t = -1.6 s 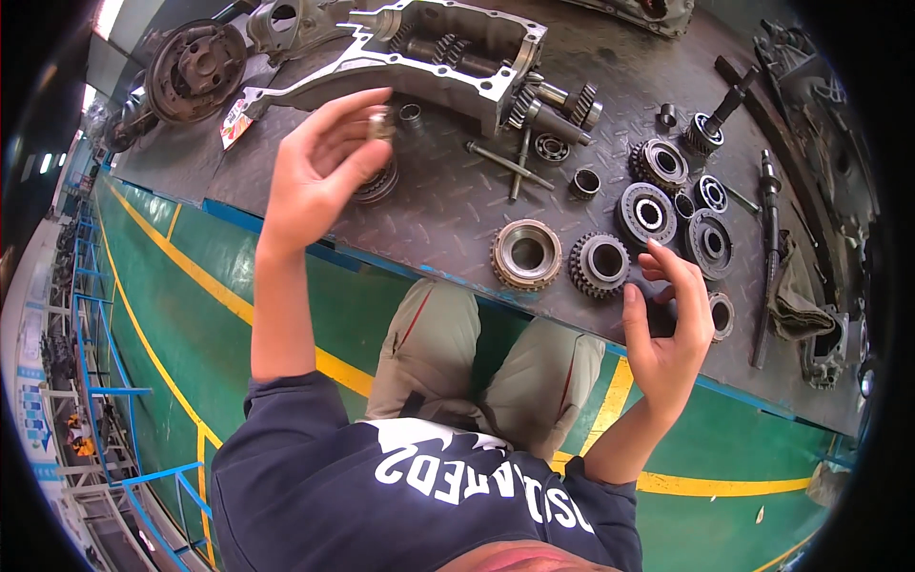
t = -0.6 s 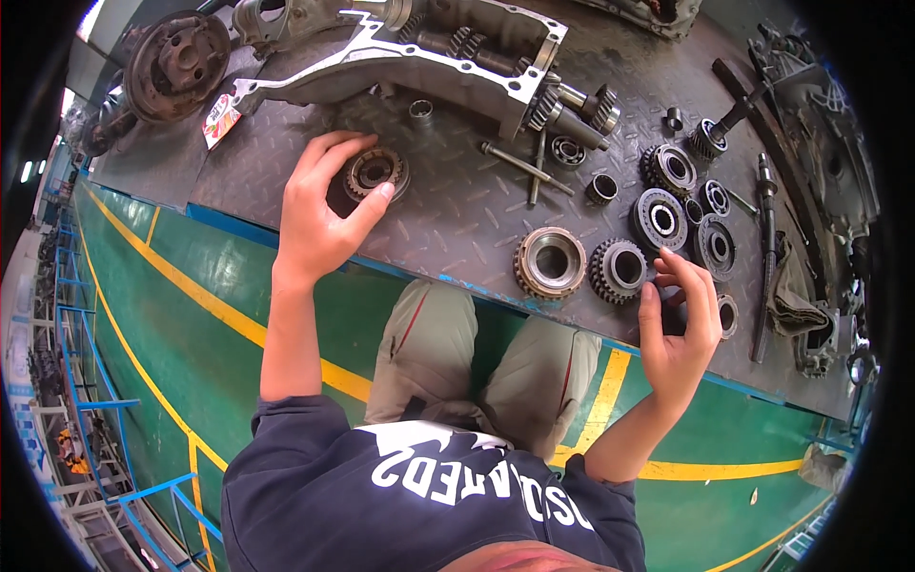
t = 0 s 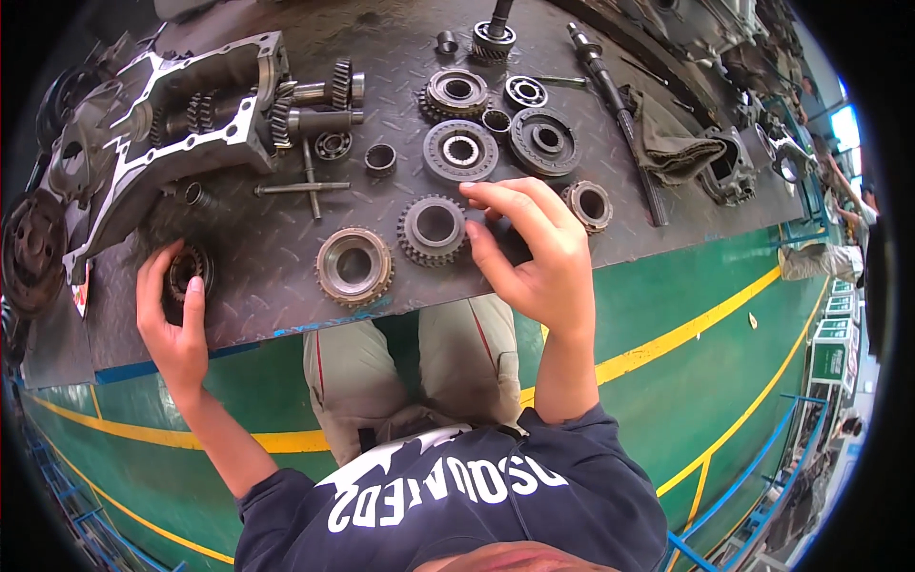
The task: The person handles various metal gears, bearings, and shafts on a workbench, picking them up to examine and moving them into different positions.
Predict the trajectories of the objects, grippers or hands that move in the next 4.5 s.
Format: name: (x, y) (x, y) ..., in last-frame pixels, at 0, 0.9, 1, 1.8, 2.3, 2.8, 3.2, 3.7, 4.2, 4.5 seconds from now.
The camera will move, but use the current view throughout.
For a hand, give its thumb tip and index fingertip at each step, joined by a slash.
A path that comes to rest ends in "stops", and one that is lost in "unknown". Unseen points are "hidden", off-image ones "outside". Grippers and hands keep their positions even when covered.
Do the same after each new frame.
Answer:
needle roller bearing: (496, 122) (496, 122) (496, 122) (496, 122) (496, 122) (496, 122) (493, 118) (446, 217) (441, 228) (439, 227)
left hand: (192, 280)/(177, 248) (199, 277)/(183, 246) (211, 281)/(186, 245) (220, 281)/(171, 258) (213, 282)/(173, 248) (203, 285)/(170, 251) (195, 288)/(167, 253) (200, 287)/(169, 252) stops
right hand: (475, 227)/(472, 190) (492, 217)/(480, 182) (494, 217)/(483, 182) (498, 215)/(485, 184) (506, 211)/(497, 177) (522, 129)/(494, 101) (506, 132)/(483, 102) (470, 235)/(421, 210) (478, 235)/(426, 214) (494, 145)/(454, 127)

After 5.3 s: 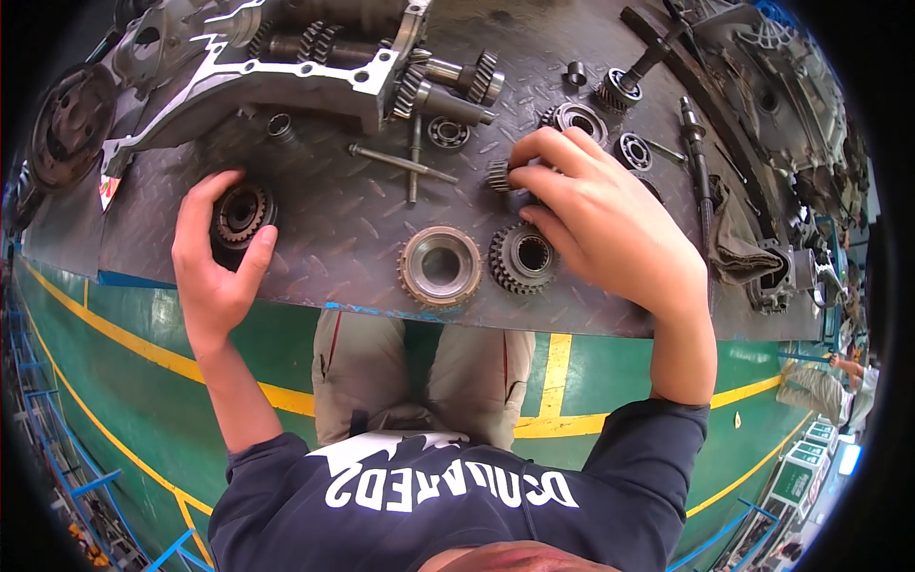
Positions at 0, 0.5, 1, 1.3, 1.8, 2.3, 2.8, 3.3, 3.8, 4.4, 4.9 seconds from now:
needle roller bearing: (500, 176) (447, 270) (429, 261) (438, 265) stops
left hand: (258, 227)/(235, 176) (268, 223)/(240, 174) (271, 222)/(243, 175) (273, 225)/(244, 178) (267, 222)/(242, 175) (259, 223)/(241, 176) (257, 218)/(239, 176) (262, 218)/(245, 204) (261, 224)/(245, 208) (260, 218)/(236, 212) (245, 208)/(228, 197)
right hand: (527, 212)/(513, 182) (485, 286)/(456, 254) (487, 277)/(455, 250) (506, 273)/(470, 260) (519, 288)/(465, 265) (468, 313)/(455, 282) (458, 304)/(452, 281) (456, 303)/(460, 275) (451, 303)/(461, 273) (439, 308)/(448, 276) (632, 297)/(700, 262)

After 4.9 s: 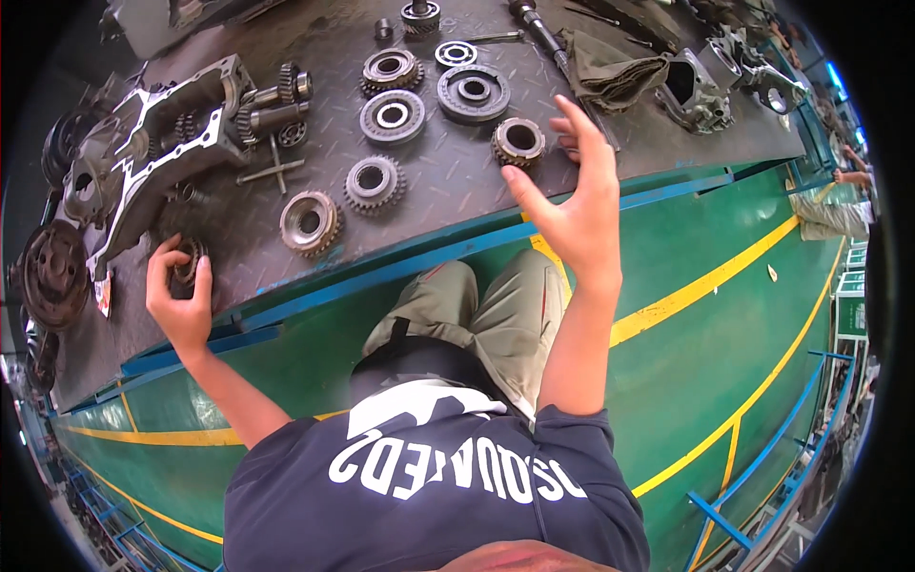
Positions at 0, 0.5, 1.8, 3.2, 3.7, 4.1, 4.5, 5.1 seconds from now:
small gear with brass ring: (519, 142) (469, 151) (478, 163) stops
left hand: (198, 261)/(183, 259) (196, 263)/(177, 251) (197, 262)/(178, 243) (330, 255)/(300, 195) (322, 247)/(287, 192) (323, 234)/(285, 191) (334, 233)/(288, 193) (347, 222)/(300, 200)
right hand: (512, 172)/(556, 103) (467, 177)/(480, 111) (548, 173)/(560, 99) (484, 189)/(498, 129) (485, 185)/(496, 124) (483, 182)/(491, 126) (487, 176)/(495, 123) (504, 157)/(508, 117)

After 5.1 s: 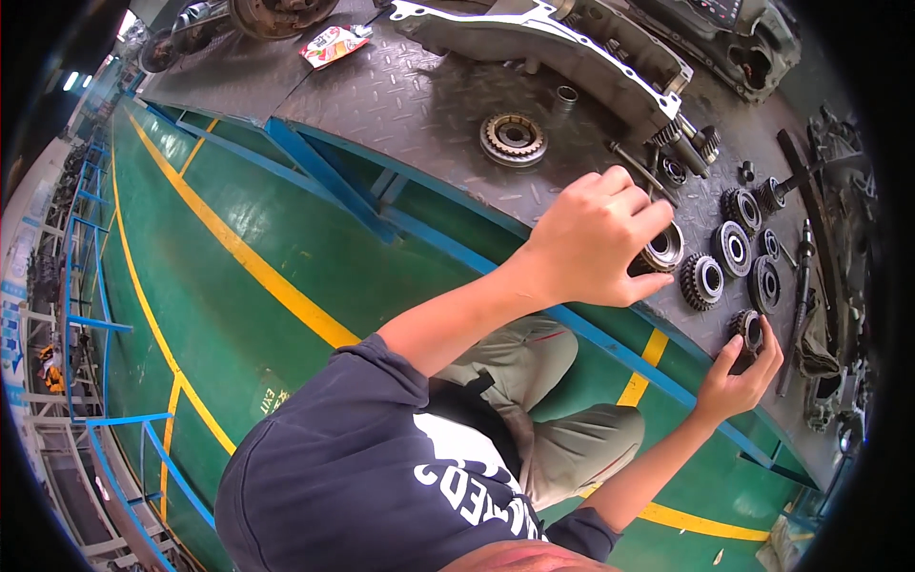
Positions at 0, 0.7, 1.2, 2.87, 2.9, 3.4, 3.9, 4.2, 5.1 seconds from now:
olive cloth rag: (818, 350) (818, 350) (818, 350) (818, 350) (818, 350) (825, 324) (859, 266) (820, 272) (822, 283)
left hand: (657, 278)/(652, 227) (665, 294)/(657, 258) (651, 277)/(647, 242) (612, 243)/(629, 207) (614, 247)/(632, 212) (629, 238)/(617, 196) (632, 236)/(621, 205) (630, 235)/(622, 207) (625, 226)/(622, 207)
right hand: (743, 339)/(766, 319) (746, 351)/(768, 332) (734, 340)/(759, 325) (709, 347)/(751, 328) (711, 349)/(752, 330) (840, 362)/(849, 330) (854, 290)/(862, 273) (816, 307)/(816, 289) (793, 271)/(798, 262)

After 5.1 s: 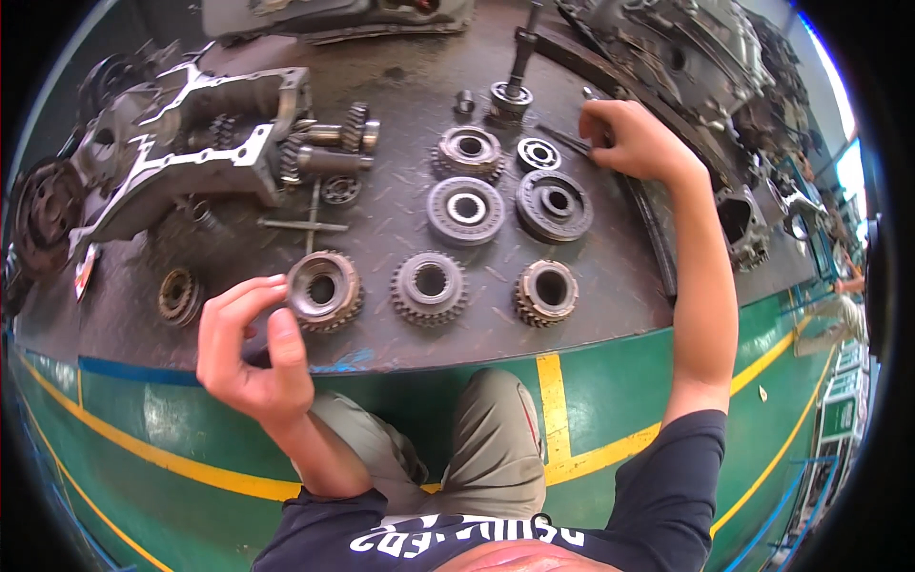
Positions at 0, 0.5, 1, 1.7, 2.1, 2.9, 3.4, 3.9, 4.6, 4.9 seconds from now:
short geared shaft with bearing: (510, 94) (510, 94) (510, 94) (510, 94) (510, 94) (517, 90) (493, 90) (499, 90) (484, 106) (478, 116)
left hand: (282, 309)/(274, 289) (287, 309)/(284, 294) (257, 314)/(259, 293) (247, 319)/(251, 299) (245, 321)/(250, 302) (254, 311)/(260, 299) (246, 313)/(255, 303) stops
right hand: (601, 151)/(600, 137) (689, 141)/(690, 130) (556, 152)/(546, 125) (536, 157)/(529, 119) (544, 157)/(531, 131) (505, 112)/(515, 81) (489, 103)/(495, 71) (486, 77)/(489, 84) (476, 100)/(481, 80) (469, 138)/(465, 94)

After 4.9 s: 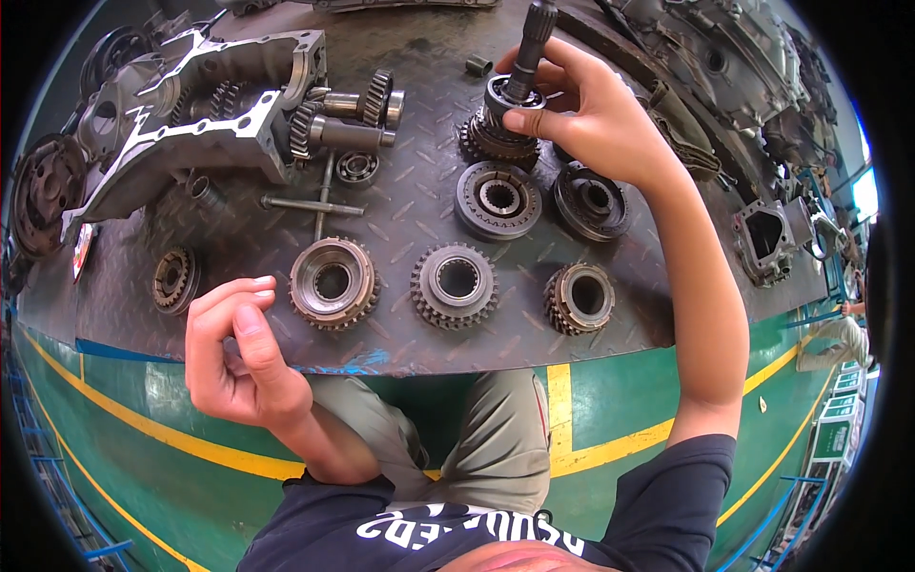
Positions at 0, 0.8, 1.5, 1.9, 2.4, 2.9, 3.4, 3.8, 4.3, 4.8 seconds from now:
left hand: (243, 306)/(252, 295) (231, 308)/(245, 298) (223, 309)/(240, 296) (217, 314)/(241, 294) (223, 316)/(241, 300) (227, 315)/(242, 300) (228, 313)/(243, 299) (223, 314)/(240, 300) (208, 318)/(229, 300) (199, 322)/(226, 300)
right hand: (504, 118)/(502, 69) (506, 93)/(509, 81) (508, 152)/(496, 76) (528, 160)/(493, 75) (523, 154)/(493, 63) (530, 155)/(492, 70) (532, 153)/(503, 72) (534, 161)/(504, 77) (546, 143)/(510, 74) (521, 159)/(500, 77)

